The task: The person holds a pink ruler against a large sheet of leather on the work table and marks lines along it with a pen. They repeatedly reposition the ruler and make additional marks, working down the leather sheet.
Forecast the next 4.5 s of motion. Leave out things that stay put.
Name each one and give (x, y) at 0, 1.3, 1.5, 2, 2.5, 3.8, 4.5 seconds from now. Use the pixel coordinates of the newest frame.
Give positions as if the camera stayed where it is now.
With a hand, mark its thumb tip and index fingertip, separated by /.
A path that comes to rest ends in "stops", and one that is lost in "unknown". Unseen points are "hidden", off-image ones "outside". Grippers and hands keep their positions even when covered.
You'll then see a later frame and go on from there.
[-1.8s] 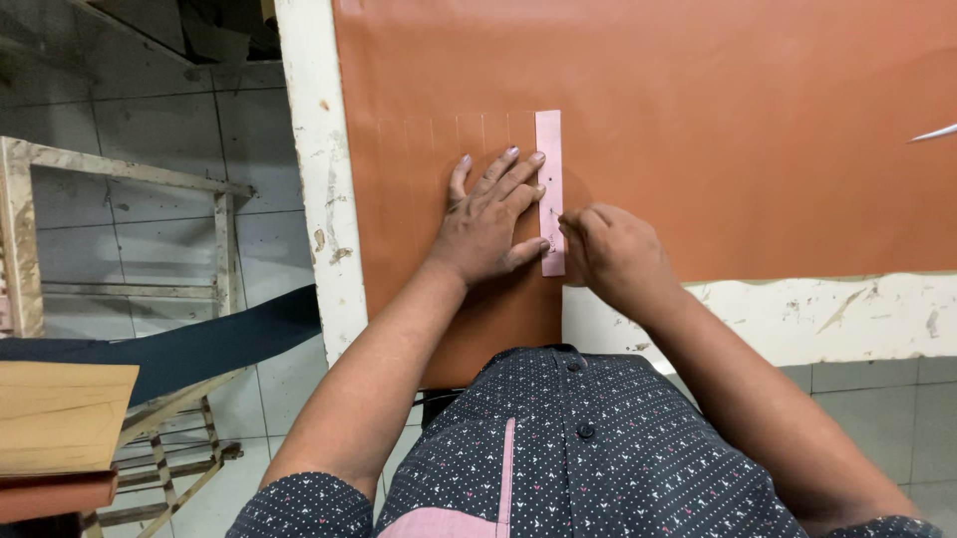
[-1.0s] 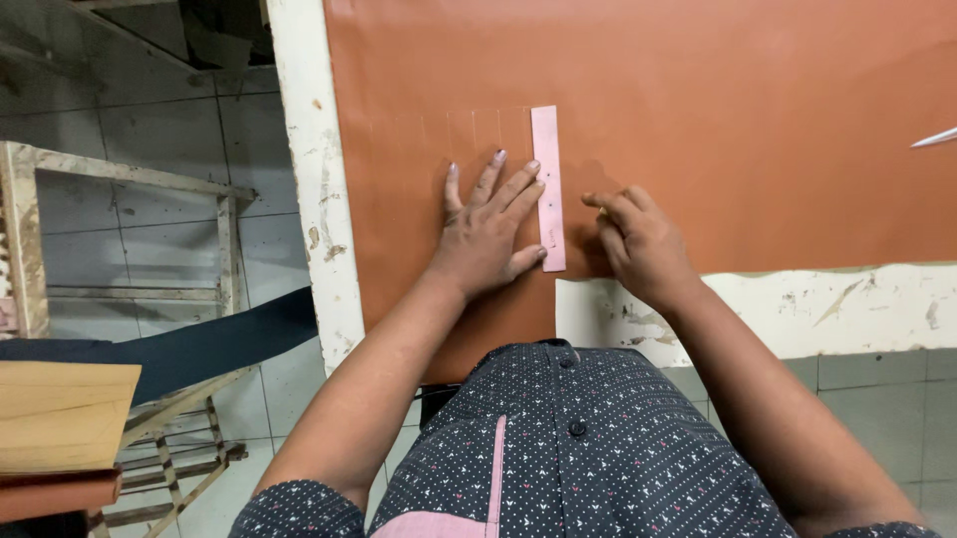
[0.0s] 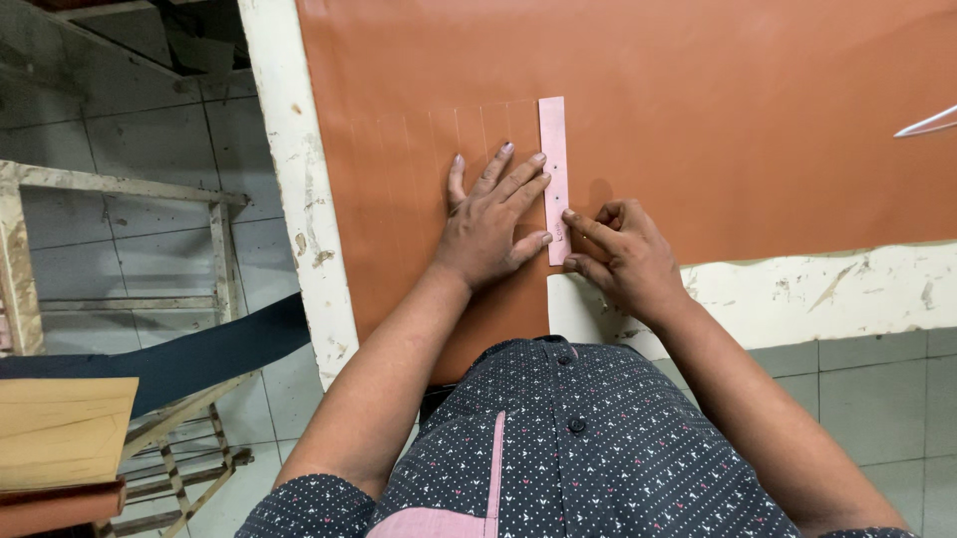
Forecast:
thin marking pen: (586, 235) (592, 88) (581, 87) (576, 96) (587, 243) (593, 180) (611, 208)
right hand: (566, 268)/(569, 213) (580, 80)/(574, 77) (563, 79)/(561, 76) (572, 88)/(577, 88) (589, 252)/(594, 246) (580, 185)/(585, 182) (611, 219)/(606, 199)

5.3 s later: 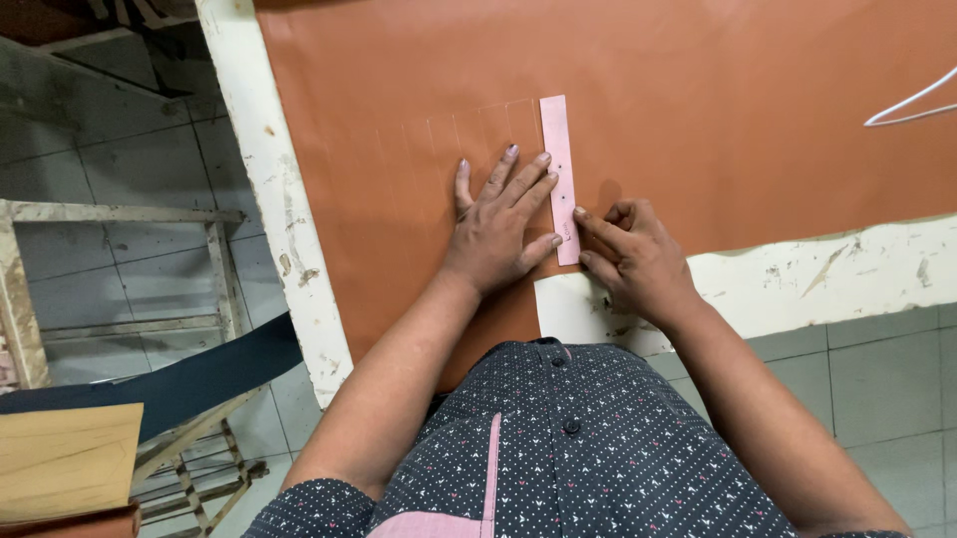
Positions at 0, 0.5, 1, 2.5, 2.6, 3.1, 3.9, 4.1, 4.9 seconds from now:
thin marking pen: hidden hidden (606, 181) (598, 256) (599, 266) (594, 262) (598, 174) (579, 172) (695, 257)
left hand: (557, 241)/(551, 176) (556, 244)/(547, 178) (558, 245)/(549, 178) (559, 246)/(559, 183) (559, 246)/(559, 183) (556, 246)/(549, 198) (558, 245)/(546, 204) (557, 245)/(547, 200) (544, 225)/(540, 165)
right hand: (581, 262)/(578, 213) (577, 266)/(577, 214) (609, 187)/(604, 184) (603, 266)/(607, 259) (606, 277)/(608, 271) (598, 264)/(599, 261) (588, 178)/(594, 173) (577, 174)/(583, 170) (685, 259)/(701, 234)

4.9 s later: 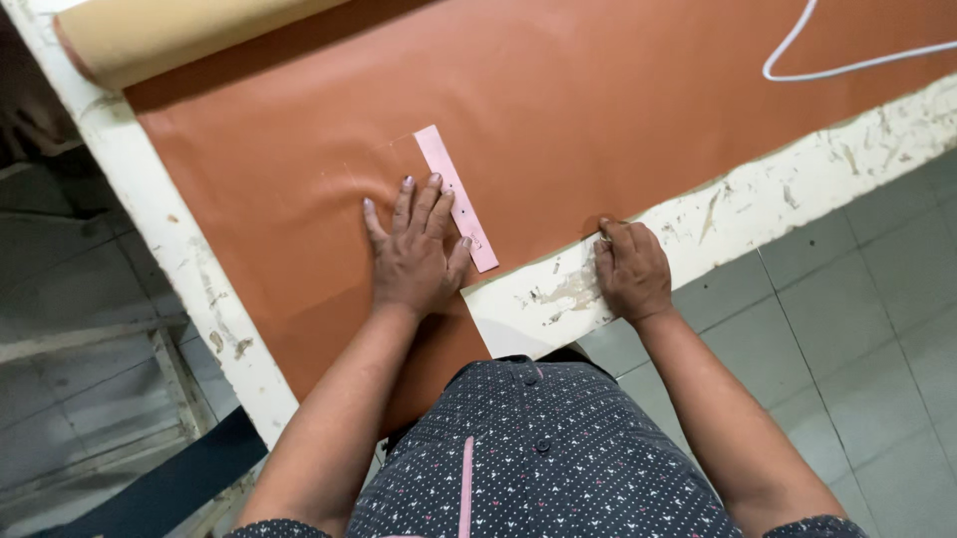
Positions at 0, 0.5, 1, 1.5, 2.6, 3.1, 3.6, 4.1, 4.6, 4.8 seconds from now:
pink ruler strip: (456, 197) (457, 197) (457, 197) (475, 191) (480, 190) stops
thin marking pen: (603, 233) (598, 234) (589, 234) (520, 224) (522, 228) (521, 227) (523, 193) (481, 102) (469, 105) (476, 109)
left hand: (466, 242)/(447, 189) (449, 250)/(432, 202) (423, 274)/(399, 242) (491, 244)/(465, 184) (498, 247)/(472, 184) stops
right hand: (595, 238)/(601, 212) (593, 246)/(594, 222) (578, 237)/(576, 222) (515, 245)/(500, 206) (518, 253)/(504, 211) (519, 251)/(504, 211) (520, 201)/(510, 189) (467, 100)/(463, 100) (465, 101)/(467, 100) (473, 107)/(474, 103)

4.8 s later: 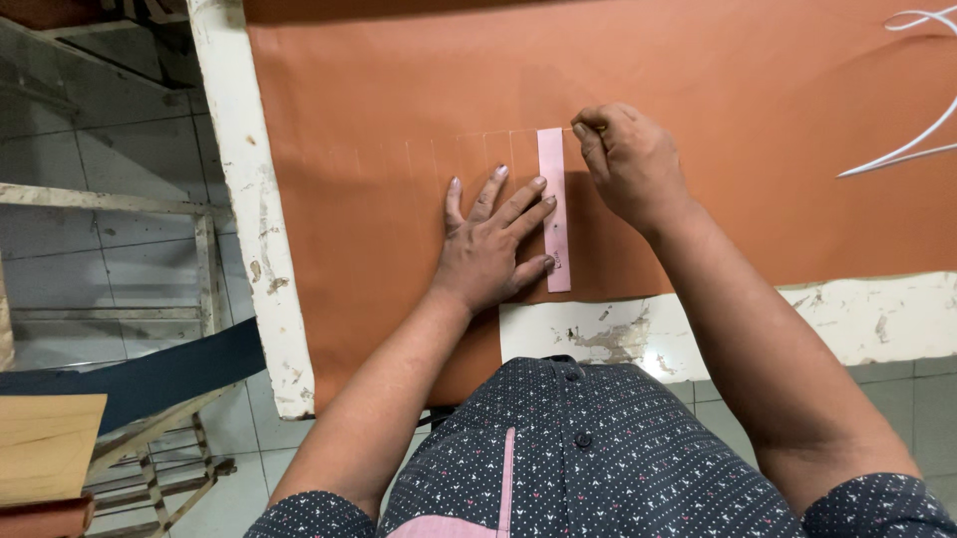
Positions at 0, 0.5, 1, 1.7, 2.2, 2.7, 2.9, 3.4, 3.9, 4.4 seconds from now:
pink ruler strip: (555, 209) (555, 208) (553, 207) (554, 209) (552, 209) (579, 206) stops
thin marking pen: (582, 126) (585, 291) (571, 298) (580, 238) (575, 204) (613, 255) (608, 262) (603, 266) (602, 267) (634, 144)
left hand: (552, 262)/(551, 201) (548, 261)/(548, 201) (547, 262)/(548, 201) (548, 263)/(542, 213) (549, 263)/(543, 212) (574, 260)/(572, 200) (571, 263)/(570, 200) (569, 263)/(566, 198) (569, 266)/(565, 202) (570, 267)/(574, 202)
right hand: (580, 122)/(582, 118) (591, 303)/(593, 296) (579, 314)/(577, 306) (579, 244)/(579, 237) (572, 205)/(577, 202) (599, 280)/(604, 240) (593, 287)/(597, 241) (590, 289)/(590, 242) (591, 289)/(590, 243) (621, 145)/(617, 140)

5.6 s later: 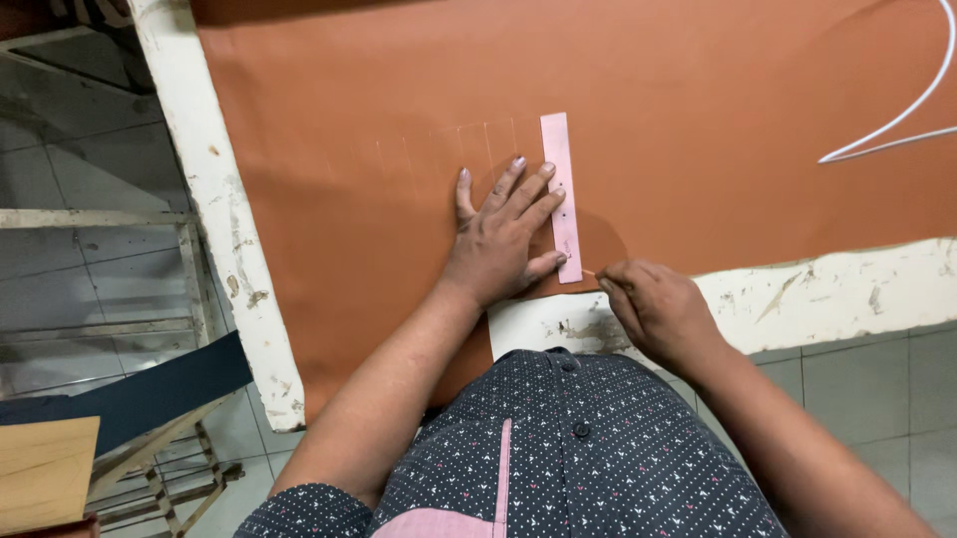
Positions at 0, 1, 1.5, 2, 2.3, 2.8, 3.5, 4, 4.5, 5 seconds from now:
pink ruler strip: (562, 197) (561, 197) (560, 196) (572, 192) (579, 192) stops
thin marking pen: (598, 275) (581, 226) (595, 182) (622, 256) (614, 249) (615, 250) (625, 212) (614, 96) (612, 106) (619, 275)
left hand: (562, 257)/(558, 194) (559, 258)/(547, 211) (556, 256)/(543, 214) (567, 254)/(564, 182) (577, 253)/(573, 180) stops
right hand: (603, 286)/(609, 279) (588, 233)/(593, 228) (586, 184)/(591, 182) (610, 267)/(607, 231) (601, 272)/(596, 223) (601, 272)/(594, 223) (615, 217)/(607, 199) (598, 85)/(590, 85) (604, 99)/(608, 94) (628, 286)/(630, 278)

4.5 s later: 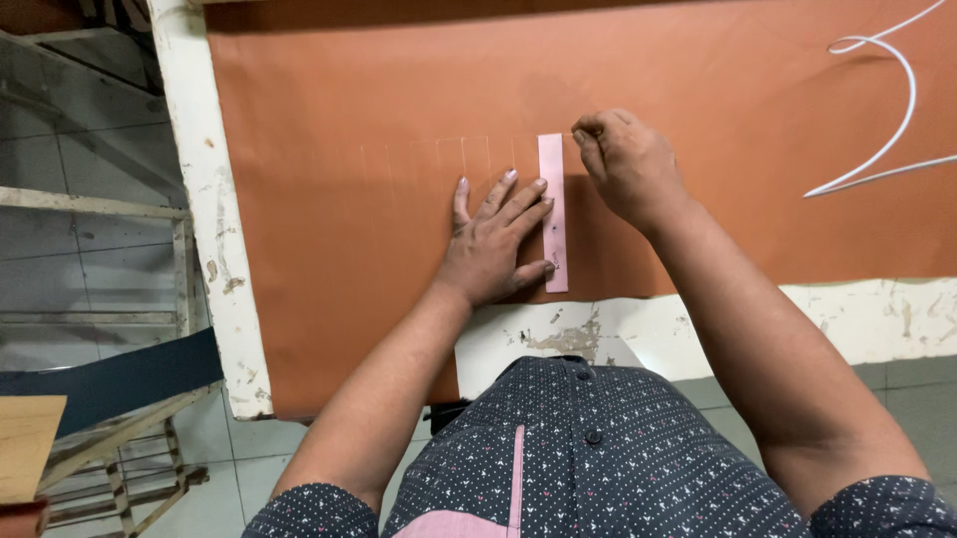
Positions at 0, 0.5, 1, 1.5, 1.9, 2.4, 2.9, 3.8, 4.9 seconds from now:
pink ruler strip: (553, 212) (552, 211) (552, 212) (554, 212) (552, 209) (573, 209) stops
thin marking pen: (580, 133) (582, 291) (568, 290) (573, 228) (570, 200) (609, 266) (601, 271) (609, 236) (600, 138)
left hand: (551, 268)/(547, 202) (549, 268)/(545, 201) (549, 268)/(544, 203) (550, 267)/(544, 208) (548, 265)/(544, 205) (569, 267)/(566, 200) stops
right hand: (573, 126)/(578, 122) (589, 302)/(592, 294) (576, 299)/(575, 291) (572, 234)/(579, 230) (572, 205)/(579, 202) (596, 285)/(597, 244) (587, 289)/(586, 246) (601, 243)/(601, 233) (593, 135)/(598, 133)

